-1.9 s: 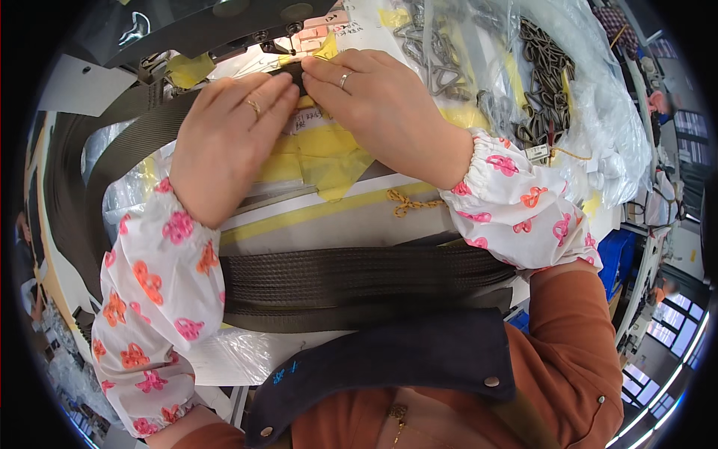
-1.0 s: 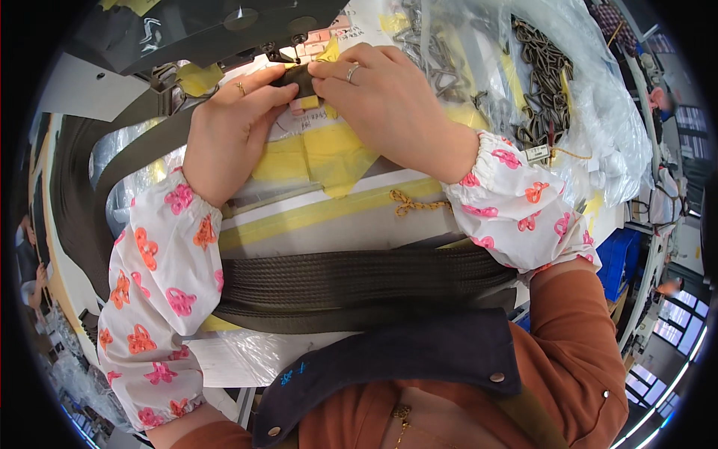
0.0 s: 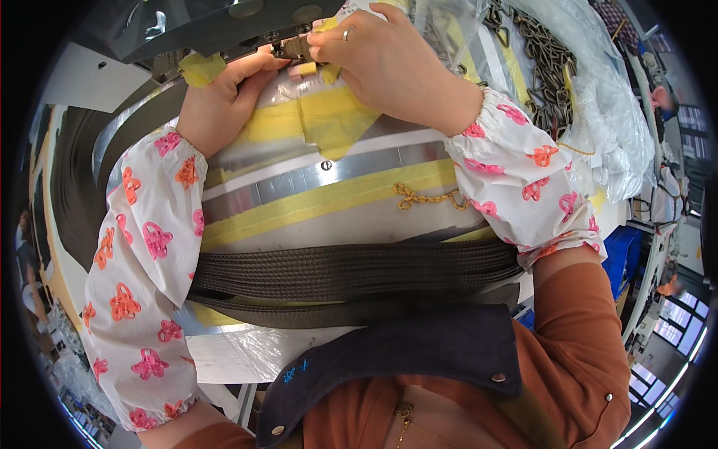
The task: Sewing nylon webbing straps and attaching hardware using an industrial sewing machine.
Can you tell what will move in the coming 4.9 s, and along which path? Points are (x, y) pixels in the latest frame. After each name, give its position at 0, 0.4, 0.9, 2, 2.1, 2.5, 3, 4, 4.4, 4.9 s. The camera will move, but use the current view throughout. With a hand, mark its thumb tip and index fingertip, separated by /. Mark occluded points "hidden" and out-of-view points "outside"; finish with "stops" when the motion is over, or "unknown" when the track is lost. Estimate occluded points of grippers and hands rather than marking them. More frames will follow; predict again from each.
dark olive webbing strap: (140, 121) (142, 120) (140, 137) (130, 127) (133, 121) (187, 105) (137, 111) hidden hidden hidden
dark olive webbing strap: hidden hidden hidden hidden hidden hidden hidden (211, 196) (143, 180) (146, 175)
bronze snap hook: (309, 47) (315, 47) hidden (308, 50) (307, 49) (322, 59) hidden hidden hidden hidden
left hand: (262, 75)/(271, 64) (263, 77)/(277, 61) (280, 104)/(286, 95) (265, 72)/(271, 68) (262, 75)/(267, 66) (158, 111)/(154, 99) (107, 110)/(104, 109) (171, 178)/(153, 191) (305, 148)/(286, 157) (323, 152)/(305, 153)
right hand: (345, 63)/(333, 51) (352, 70)/(322, 54) (347, 95)/(331, 86) (340, 69)/(318, 60) (336, 67)/(317, 58) (337, 76)/(334, 65) (210, 143)/(209, 132) (363, 224)/(367, 205) (508, 112)/(510, 108) (545, 87)/(551, 84)

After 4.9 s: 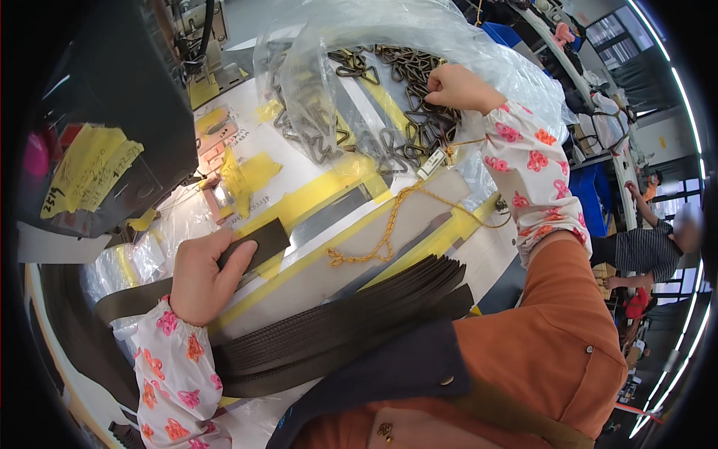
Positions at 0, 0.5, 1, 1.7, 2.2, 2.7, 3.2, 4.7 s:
dark olive webbing strap: (129, 301) (125, 309) (111, 298) (131, 310) (136, 307) (128, 311) (134, 280) (137, 261)
bronze snap hook: (431, 99) (299, 192) (262, 194) (277, 231) (273, 235) (270, 229) (301, 179) (246, 174)
left hand: (247, 248)/(237, 252) (221, 219)/(222, 228) (242, 211)/(231, 208) (229, 217)/(225, 192) (231, 215)/(226, 201) (230, 209)/(227, 216) (296, 265)/(294, 253) (224, 224)/(227, 195)
right hand: (428, 96)/(434, 90) (300, 207)/(299, 186) (249, 204)/(257, 187) (243, 200)/(253, 225) (239, 193)/(251, 217) (241, 195)/(255, 205) (248, 141)/(249, 169) (251, 192)/(236, 167)

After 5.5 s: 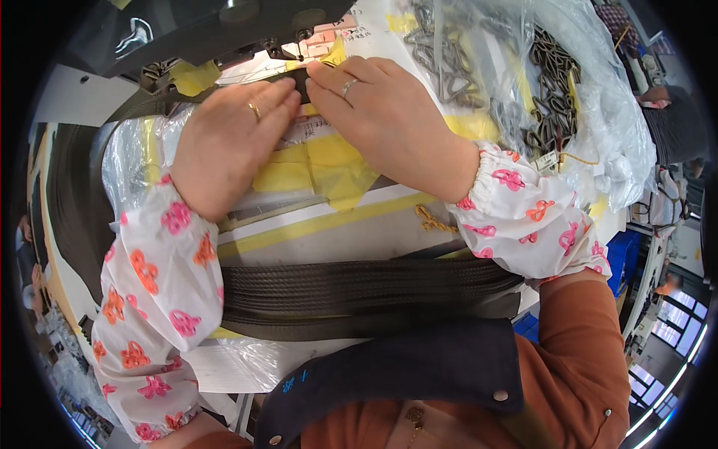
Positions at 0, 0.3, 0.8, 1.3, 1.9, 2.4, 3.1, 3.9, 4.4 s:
dark olive webbing strap: (151, 107) (148, 111) (135, 117) (140, 120) (158, 108) (156, 117) (118, 132) (130, 103) (142, 112)
left hand: (273, 126)/(289, 96) (273, 119)/(302, 91) (271, 116)/(298, 92) (280, 112)/(299, 91) (274, 100)/(293, 81) (260, 78)/(277, 62) (266, 88)/(281, 72) (268, 110)/(281, 99) (256, 85)/(265, 83)
right hand: (341, 117)/(326, 93) (348, 109)/(335, 93) (354, 109)/(331, 89) (355, 106)/(340, 94) (353, 100)/(333, 84) (352, 70)/(340, 63) (348, 86)/(324, 63) (331, 106)/(325, 100) (335, 95)/(313, 81)

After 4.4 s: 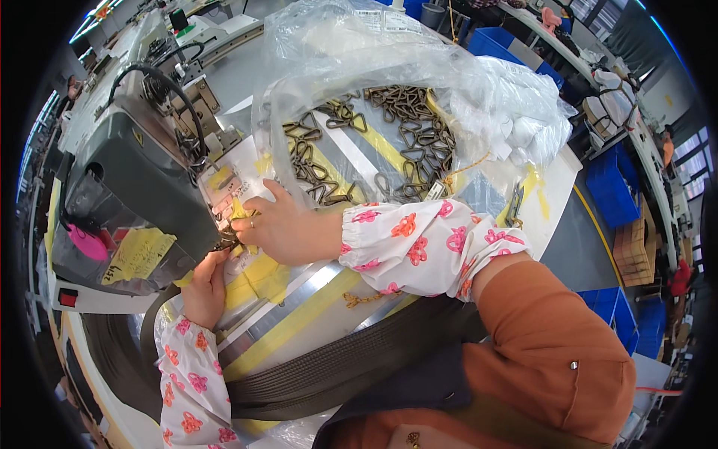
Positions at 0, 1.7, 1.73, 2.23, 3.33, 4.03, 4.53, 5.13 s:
dark olive webbing strap: (159, 301) (126, 319) (126, 319) hidden hidden hidden hidden hidden
dark olive webbing strap: hidden hidden hidden (238, 350) (176, 325) (171, 331) (171, 329) (174, 334)
dark olive webbing strap: hidden hidden hidden (294, 367) (296, 345) stops
bronze snap hook: hidden hidden hidden hidden hidden (420, 171) (408, 154) (259, 295)
left hand: (219, 258)/(224, 254) (249, 364)/(245, 361) (254, 365)/(250, 363) (197, 340)/(195, 349) (279, 294)/(271, 294) (270, 293)/(263, 297) (262, 281)/(261, 290) (238, 272)/(244, 262)
right hand: (269, 243)/(252, 239) (339, 356)/(337, 333) (337, 357)/(335, 332) (299, 331)/(311, 314) (404, 132)/(412, 123) (421, 168)/(422, 156) (403, 170)/(403, 159) (256, 300)/(253, 287)

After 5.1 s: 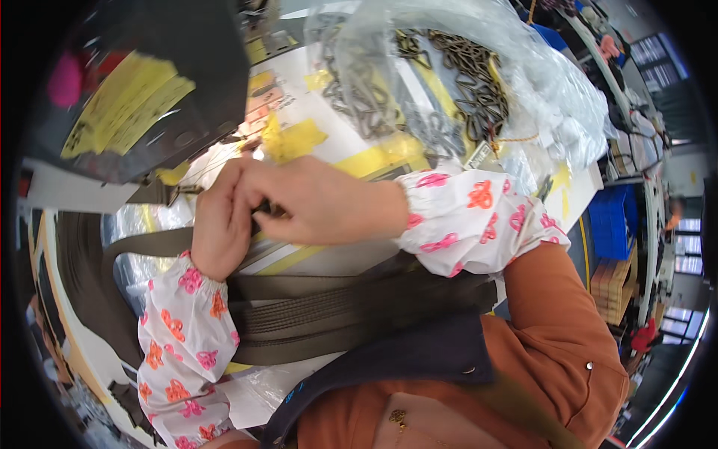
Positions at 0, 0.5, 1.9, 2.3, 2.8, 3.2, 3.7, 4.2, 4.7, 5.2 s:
dark olive webbing strap: (151, 242) (156, 230) (151, 253) (150, 249) (168, 225) (158, 226) (166, 218) (164, 214) (154, 218) (149, 216)
bronze snap hook: (267, 209) hidden hidden hidden (314, 188) (308, 184) (296, 133) (287, 145) hidden hidden
left hand: (247, 177)/(256, 167) (263, 196)/(253, 185) (264, 182)/(261, 194) (251, 175)/(257, 186) (294, 237)/(300, 217) (242, 192)/(248, 166) (261, 192)/(270, 159) (258, 187)/(262, 159) (245, 203)/(251, 171) (244, 180)/(257, 157)
right hand: (262, 214)/(263, 197) (249, 183)/(269, 192) (274, 170)/(289, 178) (270, 171)/(279, 174) (268, 136)/(260, 159) (263, 149)/(270, 167) (287, 158)/(272, 125) (282, 164)/(273, 140) (291, 166)/(271, 155) (292, 157)/(277, 150)

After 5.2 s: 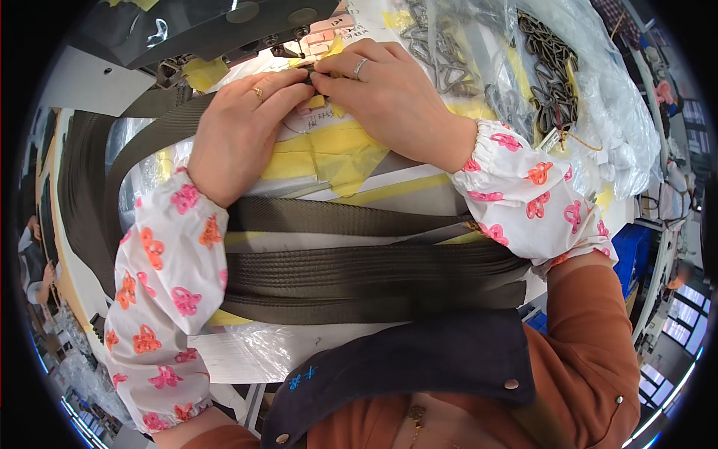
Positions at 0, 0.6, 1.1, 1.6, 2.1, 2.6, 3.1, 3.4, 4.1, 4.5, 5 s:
dark olive webbing strap: (157, 135) (155, 128) (156, 125) (149, 118) (143, 124) (148, 129) (150, 129) (150, 121) (185, 100) (161, 133) (111, 141)
bronze snap hook: hidden hidden hidden hidden hidden hidden hidden hidden (317, 64) (334, 75) hidden
left hand: (281, 109)/(304, 85) (279, 102)/(292, 85) (272, 98)/(282, 83) (262, 83)/(271, 71) (266, 84)/(277, 71) (272, 110)/(273, 106) (270, 105)/(278, 95) (264, 94)/(269, 87) (184, 110)/(178, 97) (150, 140)/(145, 132) (102, 151)/(94, 152)
right hand: (345, 95)/(328, 83) (345, 94)/(333, 83) (334, 96)/(326, 90) (329, 77)/(325, 79) (329, 80)/(315, 74) (330, 110)/(321, 96) (336, 104)/(330, 98) (335, 88)/(329, 87) (339, 76)/(321, 68) (349, 92)/(339, 74) (207, 145)/(202, 140)

